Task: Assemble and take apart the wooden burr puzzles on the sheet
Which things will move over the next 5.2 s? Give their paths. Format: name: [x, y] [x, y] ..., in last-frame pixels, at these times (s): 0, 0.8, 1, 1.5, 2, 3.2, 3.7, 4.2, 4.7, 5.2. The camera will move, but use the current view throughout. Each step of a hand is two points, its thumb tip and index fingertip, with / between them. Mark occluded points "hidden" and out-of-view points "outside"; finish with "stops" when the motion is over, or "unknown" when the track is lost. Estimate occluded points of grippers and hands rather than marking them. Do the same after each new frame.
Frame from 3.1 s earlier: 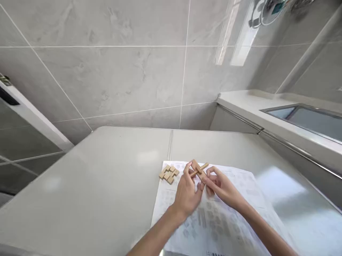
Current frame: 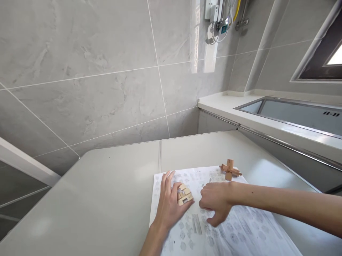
light notched wooden puzzle block: [182, 188] [175, 187] [173, 187] [168, 186] [169, 168] [183, 160] [182, 159] [182, 166] [185, 164] [181, 162]
light notched wooden puzzle block: [185, 199] [189, 204] [193, 204] [197, 210] [185, 178] [184, 166] [185, 168] [184, 166] [185, 165] [180, 161]
left hand: [190, 199]/[184, 188] [185, 190]/[186, 195] [186, 189]/[185, 192] [168, 173]/[176, 180] [172, 171]/[175, 170] [186, 170]/[186, 160] [183, 165]/[187, 162] [183, 166]/[185, 166] [185, 166]/[186, 167] [187, 169]/[182, 163]
right hand: [212, 225]/[218, 215] [194, 203]/[198, 198] [199, 205]/[205, 202] [201, 214]/[209, 215] [188, 183]/[193, 190] [189, 171]/[189, 172] [189, 174]/[190, 175] [187, 172]/[188, 172] [189, 169]/[188, 171] [190, 170]/[192, 175]

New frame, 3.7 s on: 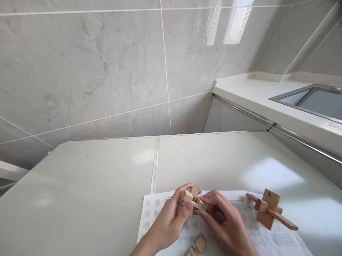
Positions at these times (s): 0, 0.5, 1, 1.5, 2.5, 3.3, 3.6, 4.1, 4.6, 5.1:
light notched wooden puzzle block: [193, 194] [193, 210] [197, 208] [189, 198] [188, 200] [203, 226] [206, 230] [200, 215] [202, 220] [202, 220]
light notched wooden puzzle block: [194, 201] [193, 203] [195, 200] [187, 191] [186, 192] [197, 213] [202, 217] [194, 205] [196, 215] [195, 214]
light notched wooden puzzle block: [196, 247] [196, 247] [196, 247] [196, 247] [202, 211] [207, 219] [207, 224] [202, 206] [205, 214] [205, 215]
left hand: [192, 201]/[197, 187] [193, 202]/[193, 194] [196, 202]/[196, 196] [199, 208]/[187, 185] [197, 211]/[186, 184] [213, 255]/[205, 204] outside/[207, 206] [212, 236]/[201, 197] [216, 247]/[206, 201] [214, 246]/[204, 198]
right hand: [198, 209]/[201, 209] [197, 208]/[198, 205] [201, 203]/[196, 200] [201, 203]/[204, 211] [212, 210]/[209, 192] [219, 216]/[209, 191] [219, 223]/[206, 190] [208, 206]/[202, 212] [209, 208]/[212, 230] [209, 209]/[214, 232]

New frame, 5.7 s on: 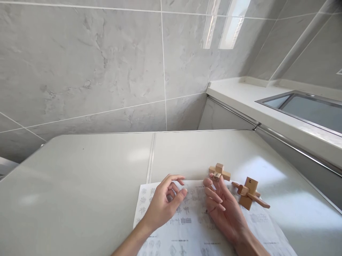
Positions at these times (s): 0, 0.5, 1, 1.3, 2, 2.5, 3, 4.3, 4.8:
left hand: [186, 188]/[186, 181] [186, 189]/[187, 183] [186, 189]/[188, 186] [187, 190]/[189, 187] [187, 190]/[189, 189] [188, 193]/[190, 189] [188, 197]/[190, 189] [154, 169]/[159, 178] [151, 169]/[150, 182]
right hand: [218, 175]/[214, 178] [220, 174]/[214, 177] [201, 186]/[198, 193] [200, 187]/[198, 195] [200, 187]/[197, 194] [199, 187]/[197, 194] [199, 187]/[198, 194] [199, 188]/[198, 196] [211, 190]/[211, 198]

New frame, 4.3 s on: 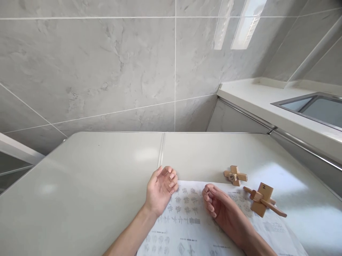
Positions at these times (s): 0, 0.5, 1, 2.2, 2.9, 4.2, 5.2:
dark wooden puzzle slat marked 3: [258, 196] [258, 196] [258, 196] [246, 209] [172, 196] [167, 197] [161, 194]
dark wooden puzzle slat marked 1: [265, 203] [265, 203] [265, 203] [243, 209] [172, 208] [177, 202] [173, 200]
dark wooden puzzle slat marked 2: [262, 199] [262, 199] [262, 199] [250, 215] [169, 204] [170, 205] [166, 202]
left hand: [165, 166]/[169, 175] [162, 166]/[160, 178] [177, 181]/[156, 188] [170, 201]/[152, 214] [179, 221]/[174, 186] [180, 223]/[166, 180] [166, 193]/[175, 188]
right hand: [209, 188]/[207, 196] [222, 191]/[221, 199] [262, 208]/[264, 215] [236, 224]/[230, 227] [172, 214]/[179, 227] [174, 209]/[175, 217] [169, 231]/[177, 190]

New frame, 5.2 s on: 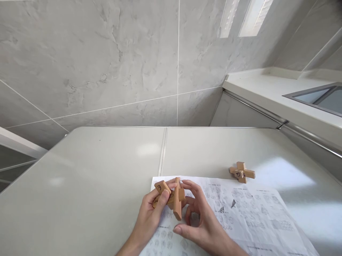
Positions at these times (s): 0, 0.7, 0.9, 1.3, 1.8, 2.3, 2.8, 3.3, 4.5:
dark wooden puzzle slat marked 3: [163, 190] [169, 195] [157, 186] [148, 181] [158, 186] [174, 204] [176, 204] [169, 199] [158, 210]
dark wooden puzzle slat marked 1: [177, 198] [184, 202] [189, 199] [172, 217] [169, 218] stops
dark wooden puzzle slat marked 2: [169, 198] [169, 202] [166, 194] [149, 181] [161, 189] [178, 210] [181, 209] [185, 209] [183, 200]
left hand: [169, 189]/[178, 183] [171, 194]/[180, 195] [159, 184]/[168, 189] [147, 173]/[150, 174] [156, 180]/[162, 182] [177, 199]/[178, 202] [179, 200]/[179, 201] [169, 193]/[170, 197] [166, 191]/[168, 192]
right hand: [172, 228]/[180, 185] [176, 223]/[183, 183] [178, 220]/[184, 182] [168, 236]/[166, 196] [172, 222]/[174, 186] [178, 225]/[181, 185] [177, 222]/[181, 185] [181, 221]/[185, 185] [178, 214]/[184, 179]

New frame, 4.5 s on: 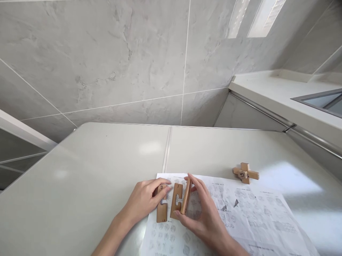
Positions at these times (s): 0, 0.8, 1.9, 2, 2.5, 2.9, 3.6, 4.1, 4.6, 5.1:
dark wooden puzzle slat marked 3: [162, 203] [165, 209] [167, 211] [167, 211] [166, 205] [160, 196] [161, 190] [154, 185] stops
dark wooden puzzle slat marked 1: [176, 201] [176, 201] [176, 206] [176, 206] [174, 200] [166, 190] [166, 184] [163, 181] stops
dark wooden puzzle slat marked 2: [186, 196] [188, 196] [185, 207] [185, 206] [181, 198] [173, 185] [174, 183] [171, 180] stops
light notched wooden puzzle block: [245, 173] [245, 173] [245, 173] [245, 173] [245, 173] [245, 173] [245, 173] [213, 175] [180, 200] [178, 207]
light notched wooden puzzle block: [247, 174] [247, 174] [247, 174] [247, 174] [247, 174] [247, 174] [247, 174] [214, 175] [181, 201] [178, 204]
light notched wooden puzzle block: [243, 175] [243, 175] [243, 175] [243, 175] [243, 175] [243, 175] [243, 175] [213, 179] [180, 199] [178, 205]
left hand: [170, 186]/[171, 187] [176, 240]/[184, 185] [186, 235]/[186, 186] [187, 237]/[187, 185] [184, 216]/[183, 182] [177, 198]/[172, 173] [174, 190]/[168, 168] [182, 204]/[181, 184] [183, 217]/[185, 181] [188, 222]/[186, 193]
right hand: [180, 208]/[187, 175] [186, 209]/[185, 177] [191, 222]/[176, 189] [191, 212]/[177, 188] [192, 202]/[182, 185] [203, 194]/[193, 188] [253, 167]/[257, 170] [221, 176]/[223, 186] [186, 211]/[190, 215] [187, 204]/[187, 206]

